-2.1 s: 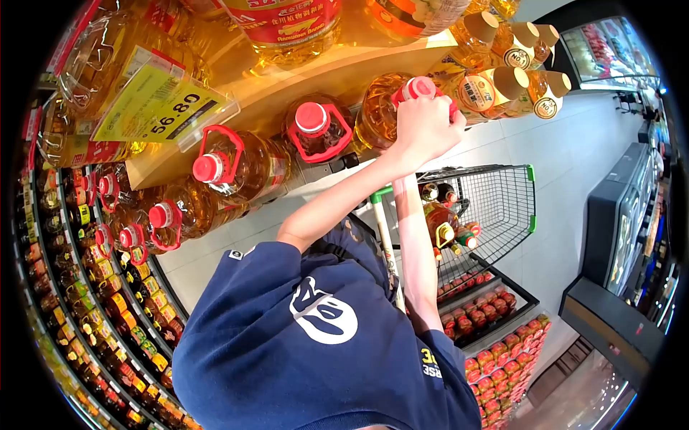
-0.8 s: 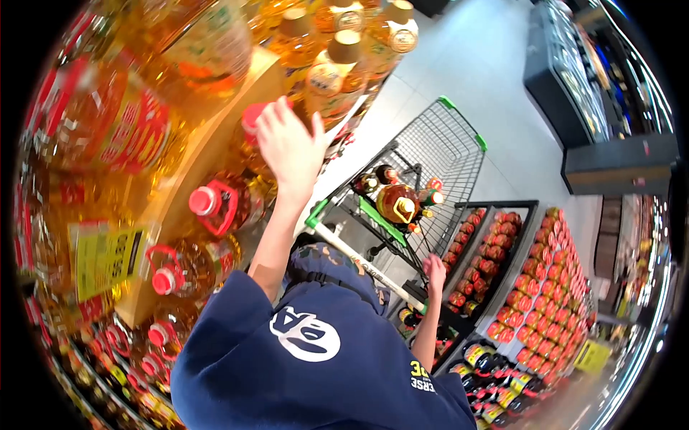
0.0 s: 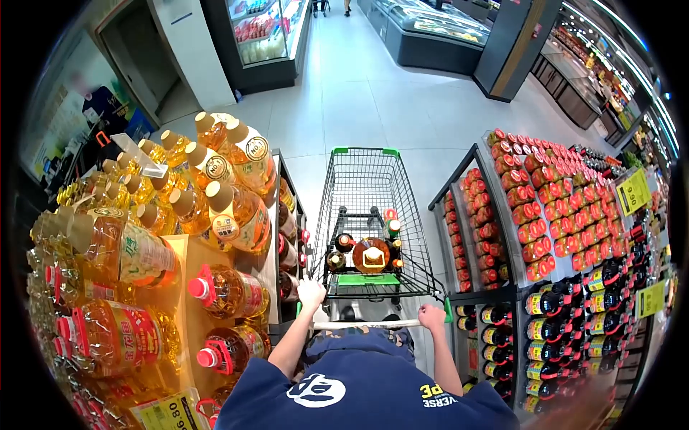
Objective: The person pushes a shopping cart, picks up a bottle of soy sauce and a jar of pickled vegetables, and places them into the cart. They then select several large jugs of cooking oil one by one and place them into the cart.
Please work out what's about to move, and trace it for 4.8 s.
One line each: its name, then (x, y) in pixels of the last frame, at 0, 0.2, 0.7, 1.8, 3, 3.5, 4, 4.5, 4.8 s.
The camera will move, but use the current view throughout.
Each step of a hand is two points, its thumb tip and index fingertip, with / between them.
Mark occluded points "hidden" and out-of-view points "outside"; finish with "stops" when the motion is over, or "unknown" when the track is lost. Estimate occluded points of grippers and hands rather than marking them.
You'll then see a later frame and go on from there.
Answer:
wire shopping cart with green trim: (368, 231) (370, 231) (375, 235) (390, 309) (397, 391) (403, 411) outside outside outside
left hand: (320, 284)/(314, 283) (320, 285)/(314, 284) (321, 295)/(316, 295) (355, 376)/(348, 375) outside outside outside outside outside
right hand: (421, 310)/(422, 310) (413, 295)/(419, 285) (418, 302)/(418, 299) (444, 353)/(441, 347) (445, 416)/(446, 407) outside/(447, 425) outside outside outside

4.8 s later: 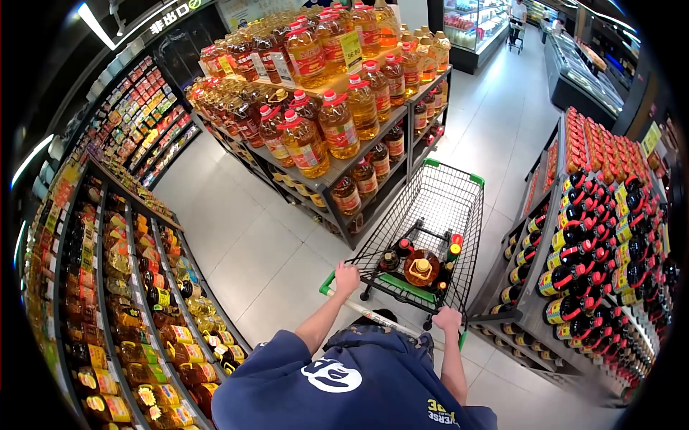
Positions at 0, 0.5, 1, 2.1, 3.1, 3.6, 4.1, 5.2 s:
wire shopping cart with green trim: (424, 243) (408, 272) (392, 316) (367, 336) (304, 311) (268, 285) (250, 254) (247, 208)
left hand: (358, 271)/(356, 272) (343, 301)/(342, 302) (335, 346)/(334, 345) (348, 405)/(347, 405) (306, 380)/(304, 379) (273, 359)/(274, 359) (250, 328)/(254, 331) (232, 280)/(236, 283)
right hand: (438, 318)/(439, 312) (427, 344)/(429, 339) (430, 370)/(429, 363) (439, 373)/(435, 365) (385, 326)/(377, 318) (352, 293)/(347, 281) (322, 264)/(324, 262) (293, 218)/(294, 216)

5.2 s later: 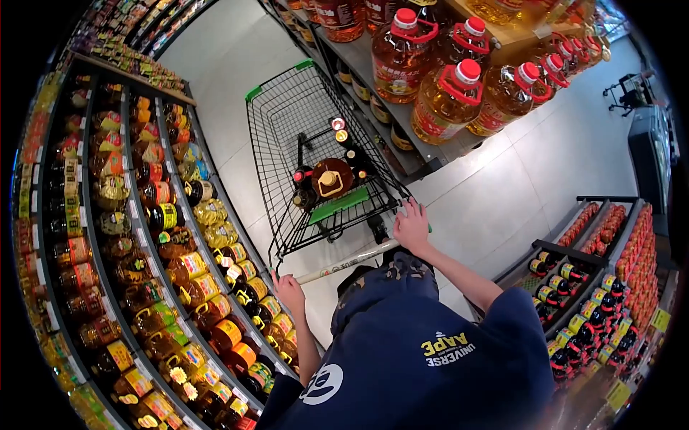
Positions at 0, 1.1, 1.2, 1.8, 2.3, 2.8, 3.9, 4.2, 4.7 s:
wire shopping cart with green trim: (321, 167) (275, 121) (279, 121) (270, 103) (273, 90) (277, 68) (286, 63) (287, 62) (287, 75)
dark cooking oil jug with gold cap and yellow label: (332, 177) (332, 177) (332, 177) (332, 177) (300, 116) (307, 116) (289, 114) (282, 97) (312, 47)
left hand: (290, 278)/(293, 277) (247, 175)/(248, 175) (250, 159)/(252, 158) (295, 141)/(294, 131) (293, 123)/(291, 111) (303, 116)/(301, 115) (281, 106)/(279, 111) (257, 69)/(265, 67) outside
right hand: (399, 221)/(401, 216) (356, 167)/(364, 168) (352, 161)/(359, 162) (332, 137)/(340, 138) (334, 123)/(345, 125) (342, 109)/(351, 113) (349, 109)/(353, 110) (350, 112)/(353, 113) (348, 116)/(353, 115)

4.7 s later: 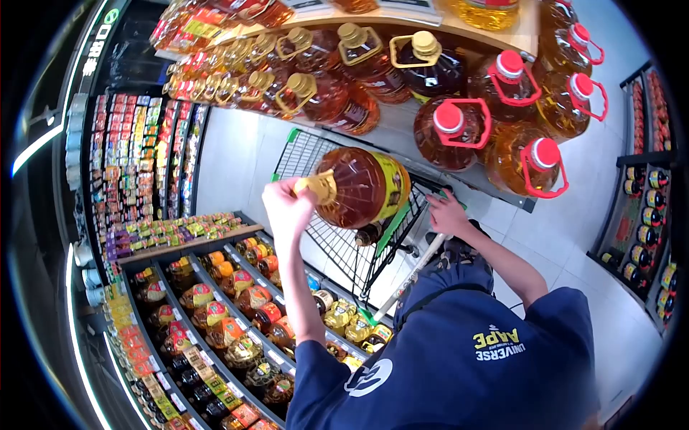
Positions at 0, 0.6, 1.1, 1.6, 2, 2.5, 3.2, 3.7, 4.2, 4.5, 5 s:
wire shopping cart with green trim: (350, 215) (351, 200) (334, 199) (326, 205) (313, 208) (290, 217) (273, 196) (265, 192) (249, 189) (240, 185) (227, 179)
dark cooking oil jug with gold cap and yellow label: (357, 187) (389, 114) (399, 119) (393, 120) (393, 120) (393, 120) (393, 120) (393, 120) (393, 120) hidden hidden
left hand: (304, 192)/(311, 186) (375, 90)/(375, 90) (372, 109)/(371, 94) (348, 252)/(336, 241) (339, 266)/(326, 258) (322, 264)/(311, 258) (304, 246)/(299, 247) (290, 235)/(288, 238) (274, 227)/(272, 231) (262, 222)/(260, 225) (247, 216)/(247, 219)
right hand: (434, 220)/(436, 214) (424, 216)/(429, 207) (415, 212)/(421, 203) (397, 201)/(405, 192) (380, 190)/(376, 175) (358, 188)/(356, 180) (323, 181)/(320, 177) (305, 171)/(303, 173) (282, 167)/(282, 169) (272, 165)/(272, 166) (255, 164)/(256, 165)

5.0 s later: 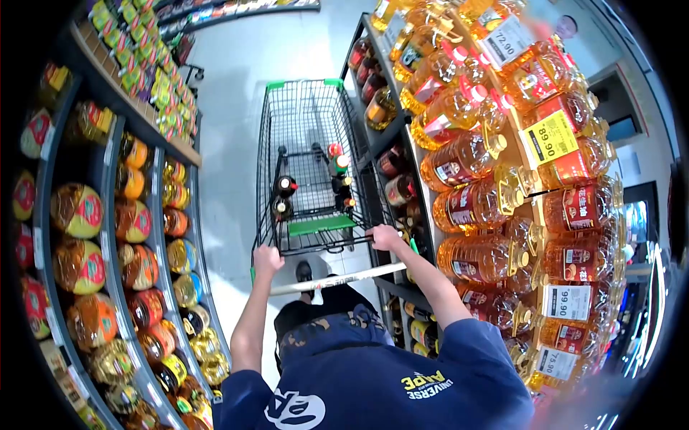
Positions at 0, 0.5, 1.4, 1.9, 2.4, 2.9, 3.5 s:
wire shopping cart with green trim: (312, 177) (314, 138) (319, 80) (319, 59) (310, 42) (310, 27) (323, 13)
left hand: (282, 257)/(273, 256) (274, 218)/(264, 216) (275, 145)/(267, 145) (278, 115)/(270, 115) (277, 84)/(269, 85) (277, 61)/(271, 61) (281, 35)/(276, 36)
right hand: (375, 244)/(368, 236) (366, 208)/(360, 202) (360, 138)/(354, 134) (354, 110)/(353, 105) (348, 85)/(346, 84) (344, 59)/(342, 58) (343, 36)/(342, 37)

